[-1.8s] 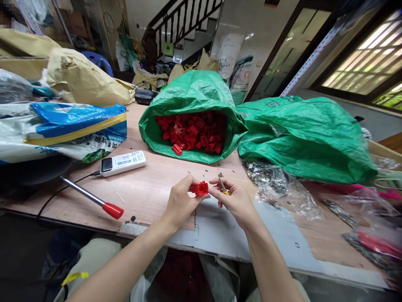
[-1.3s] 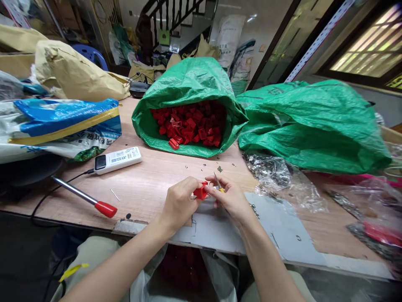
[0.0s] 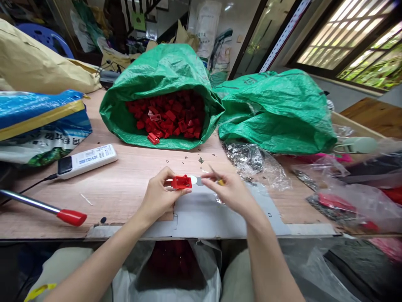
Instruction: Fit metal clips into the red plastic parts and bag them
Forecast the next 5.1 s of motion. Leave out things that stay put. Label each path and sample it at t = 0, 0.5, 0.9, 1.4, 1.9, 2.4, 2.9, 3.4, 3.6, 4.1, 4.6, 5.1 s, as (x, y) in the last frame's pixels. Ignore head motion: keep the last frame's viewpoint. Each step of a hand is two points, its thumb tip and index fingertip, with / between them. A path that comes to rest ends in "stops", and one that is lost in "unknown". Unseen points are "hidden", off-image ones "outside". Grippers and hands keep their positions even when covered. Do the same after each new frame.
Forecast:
red plastic part: (182, 182) (182, 189) stops
small yellow-handled metal pick: (217, 177) (228, 184) (227, 185) (201, 182) (198, 184) (196, 190) stops
left hand: (191, 190)/(178, 183) (189, 196)/(180, 189) (188, 196)/(179, 189) (189, 196)/(177, 190) (190, 193)/(177, 191) (187, 195)/(180, 190) stops
right hand: (203, 182)/(202, 184) (221, 190)/(220, 195) (220, 188)/(222, 194) (192, 183)/(196, 191) (188, 185)/(193, 192) (195, 190)/(191, 195) (194, 192)/(187, 190) (193, 192)/(187, 195) (193, 190)/(191, 199) (192, 190)/(188, 195) (191, 192)/(189, 199) (192, 192)/(189, 199)

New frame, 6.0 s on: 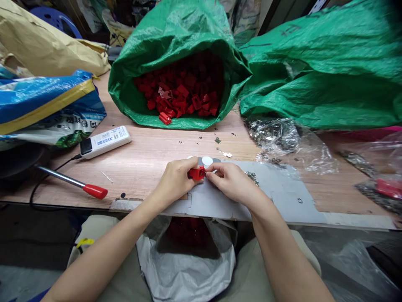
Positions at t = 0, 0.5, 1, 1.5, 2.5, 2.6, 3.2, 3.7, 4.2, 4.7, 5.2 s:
red plastic part: (197, 174) (197, 172) (197, 173) (192, 158) (215, 224) (217, 234) hidden hidden hidden hidden hidden
red plastic part: hidden hidden hidden hidden hidden hidden (204, 110) (191, 165) (193, 167) (197, 159) (198, 162)
small yellow-handled metal pick: (212, 171) (211, 171) (211, 171) (222, 159) (233, 141) (232, 139) (208, 105) (222, 147) (234, 151) (221, 157) (219, 154)
left hand: (200, 178)/(193, 176) (200, 178)/(193, 174) (200, 177)/(192, 175) (201, 161)/(193, 155) (227, 238)/(211, 221) (227, 254)/(214, 227) (215, 179)/(208, 174) (195, 168)/(200, 153) (201, 171)/(195, 161) (205, 166)/(204, 151) (203, 163)/(204, 149)
right hand: (208, 173)/(203, 176) (207, 172)/(204, 178) (208, 171)/(204, 175) (214, 161)/(207, 157) (225, 144)/(224, 135) (222, 142)/(223, 133) (203, 111)/(204, 113) (212, 150)/(212, 156) (226, 154)/(225, 156) (210, 161)/(207, 162) (204, 153)/(207, 158)

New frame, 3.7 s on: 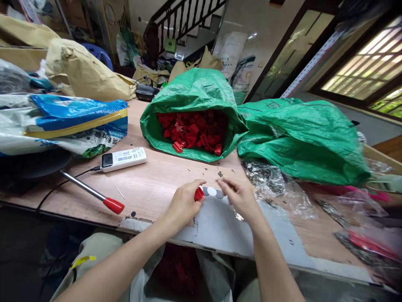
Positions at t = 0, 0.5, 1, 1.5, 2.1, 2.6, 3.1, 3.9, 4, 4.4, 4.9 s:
red plastic part: (199, 194) (201, 196) (206, 190) (208, 192) (209, 192) (209, 194) (209, 196) (207, 201) stops
small yellow-handled metal pick: (226, 182) (234, 187) (227, 191) (225, 188) (224, 188) (218, 191) (252, 202) (236, 202) (231, 202) (230, 203) (228, 204)
left hand: (202, 197)/(207, 184) (207, 201)/(203, 191) (213, 197)/(213, 184) (213, 194)/(216, 182) (211, 195)/(216, 183) (210, 195)/(219, 187) (214, 203)/(217, 190) (211, 208)/(217, 195) stops
right hand: (218, 183)/(216, 188) (227, 188)/(226, 190) (220, 193)/(213, 193) (214, 185)/(214, 190) (217, 188)/(215, 197) (214, 190)/(210, 195) (237, 203)/(234, 201) (227, 203)/(227, 206) (222, 202)/(221, 205) (220, 204)/(217, 204) (219, 202)/(216, 204)

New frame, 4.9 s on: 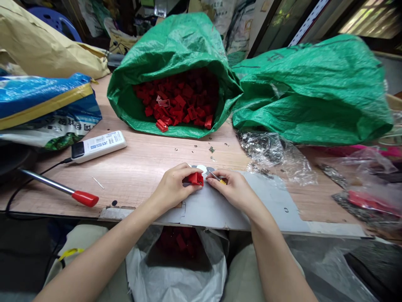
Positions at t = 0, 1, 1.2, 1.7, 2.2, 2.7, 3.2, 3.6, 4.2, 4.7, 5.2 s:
small yellow-handled metal pick: (219, 180) (217, 177) (216, 178) (217, 176) (213, 172) (210, 183) stops
right hand: (208, 179)/(206, 181) (206, 178)/(204, 179) (204, 179)/(203, 179) (205, 180)/(207, 177) (211, 172)/(208, 180) (209, 183)/(207, 192) (208, 183)/(207, 194) (208, 184)/(209, 194) (207, 183)/(210, 194) (208, 184)/(204, 191) (208, 184)/(205, 192)

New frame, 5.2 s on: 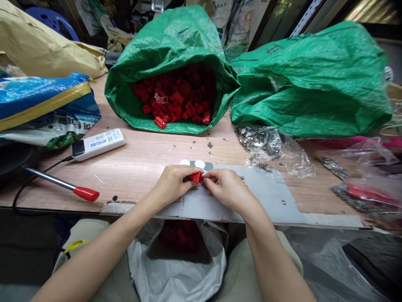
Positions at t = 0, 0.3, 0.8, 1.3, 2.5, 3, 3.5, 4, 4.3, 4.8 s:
red plastic part: (195, 177) (195, 176) (188, 165) (188, 163) hidden hidden hidden hidden hidden hidden
red plastic part: (206, 117) (206, 117) (206, 117) (206, 117) (186, 128) (187, 166) (184, 161) (186, 164) stops
small yellow-handled metal pick: (209, 177) (213, 173) (207, 167) hidden hidden (223, 150) (226, 146) (214, 156) (209, 158) (205, 160)
left hand: (195, 182)/(205, 175) (197, 181)/(201, 173) (184, 159)/(191, 166) (185, 158)/(190, 162) (190, 157)/(187, 150) (198, 174)/(199, 158) (197, 170)/(183, 159) (199, 171)/(187, 165) (197, 171)/(186, 164) (199, 174)/(186, 166)
right hand: (206, 179)/(203, 187) (210, 174)/(206, 177) (200, 174)/(193, 159) (198, 170)/(189, 161) (191, 134)/(194, 138) (215, 151)/(213, 150) (205, 146)/(212, 151) (194, 156)/(200, 155) (190, 160)/(195, 158) (196, 160)/(199, 169)

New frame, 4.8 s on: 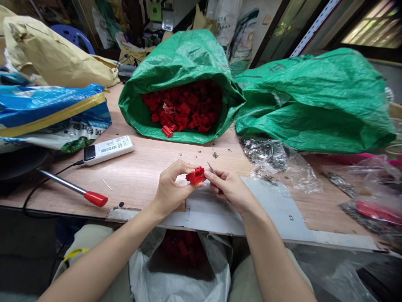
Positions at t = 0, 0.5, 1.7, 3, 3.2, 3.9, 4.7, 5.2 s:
red plastic part: (196, 176) (193, 175) (199, 186) stops
small yellow-handled metal pick: (212, 170) (204, 170) (239, 184) (213, 188) stops
left hand: (206, 184)/(194, 176) (203, 182)/(193, 175) (208, 195)/(199, 186) (204, 193)/(196, 183) (204, 193)/(195, 183) (205, 194)/(197, 186) stops
right hand: (204, 170)/(205, 179) (197, 171)/(197, 178) (233, 186)/(234, 193) (211, 191)/(206, 192) (211, 192)/(204, 192) (211, 192)/(204, 197) (211, 191)/(203, 193) (210, 190)/(206, 200)

